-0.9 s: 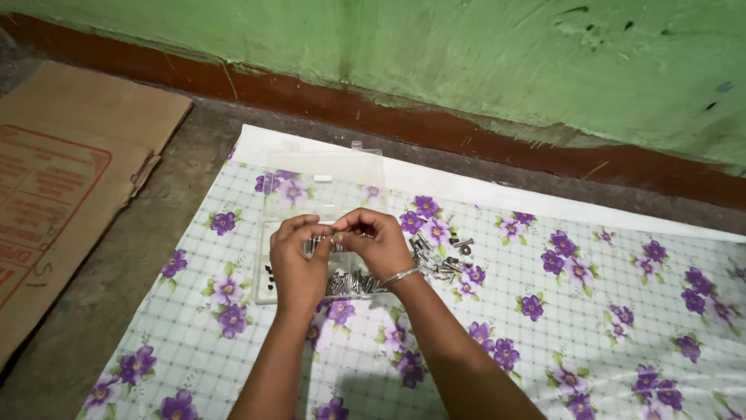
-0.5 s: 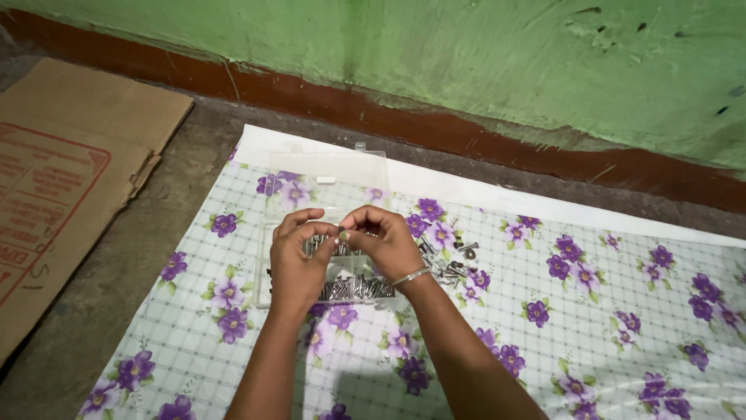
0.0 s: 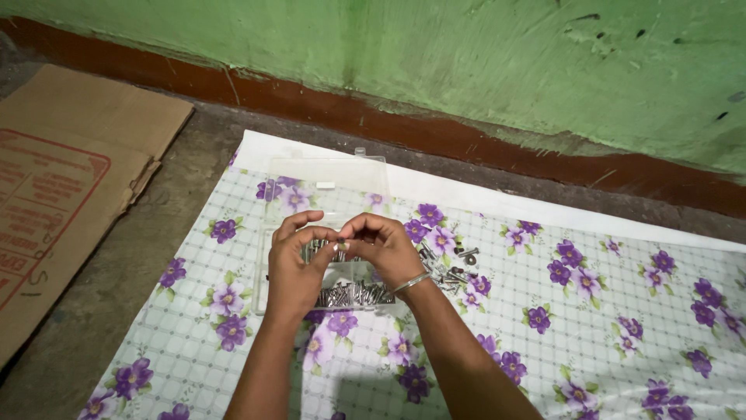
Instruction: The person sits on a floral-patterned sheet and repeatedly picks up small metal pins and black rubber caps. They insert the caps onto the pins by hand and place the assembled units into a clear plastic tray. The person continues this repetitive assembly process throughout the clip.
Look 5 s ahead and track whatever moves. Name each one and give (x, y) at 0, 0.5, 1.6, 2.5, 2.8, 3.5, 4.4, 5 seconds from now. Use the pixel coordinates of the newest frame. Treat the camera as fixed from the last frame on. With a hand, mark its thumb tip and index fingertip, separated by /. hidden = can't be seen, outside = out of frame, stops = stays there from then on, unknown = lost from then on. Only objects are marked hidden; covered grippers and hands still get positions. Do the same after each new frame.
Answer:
small black cap with pin: (339, 238) (344, 241) (341, 235) (342, 237) (334, 239) (311, 254) hidden hidden
left hand: (336, 248)/(336, 238) (339, 249)/(340, 242) (338, 243)/(338, 237) (334, 246)/(336, 239) (337, 252)/(334, 248) (298, 259)/(304, 254) (293, 276)/(296, 276) (295, 277)/(295, 275)
right hand: (344, 246)/(342, 236) (347, 245)/(347, 238) (348, 243)/(346, 235) (345, 249)/(343, 234) (343, 246)/(340, 239) (316, 258)/(318, 254) (306, 273)/(307, 270) (304, 273)/(305, 273)

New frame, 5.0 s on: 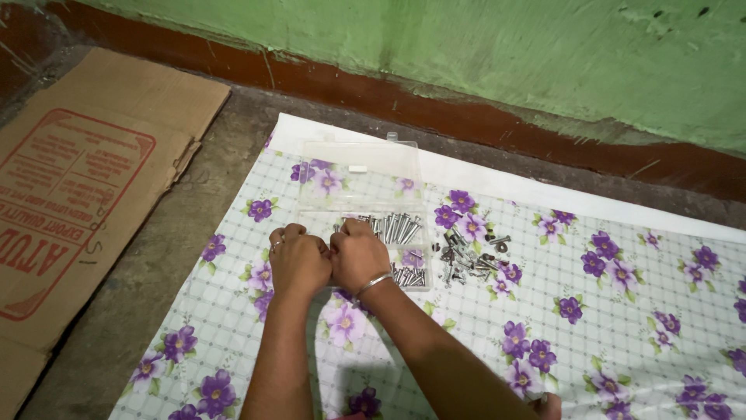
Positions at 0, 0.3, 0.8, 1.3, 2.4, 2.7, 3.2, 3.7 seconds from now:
left hand: (326, 255)/(326, 253) (326, 250)/(326, 248) (413, 265)/(419, 261) (445, 263)/(446, 260) (376, 234)/(373, 224) stops
right hand: (335, 251)/(335, 251) (342, 253)/(341, 250) (428, 240)/(431, 238) (451, 262)/(446, 260) (389, 225)/(385, 220) stops

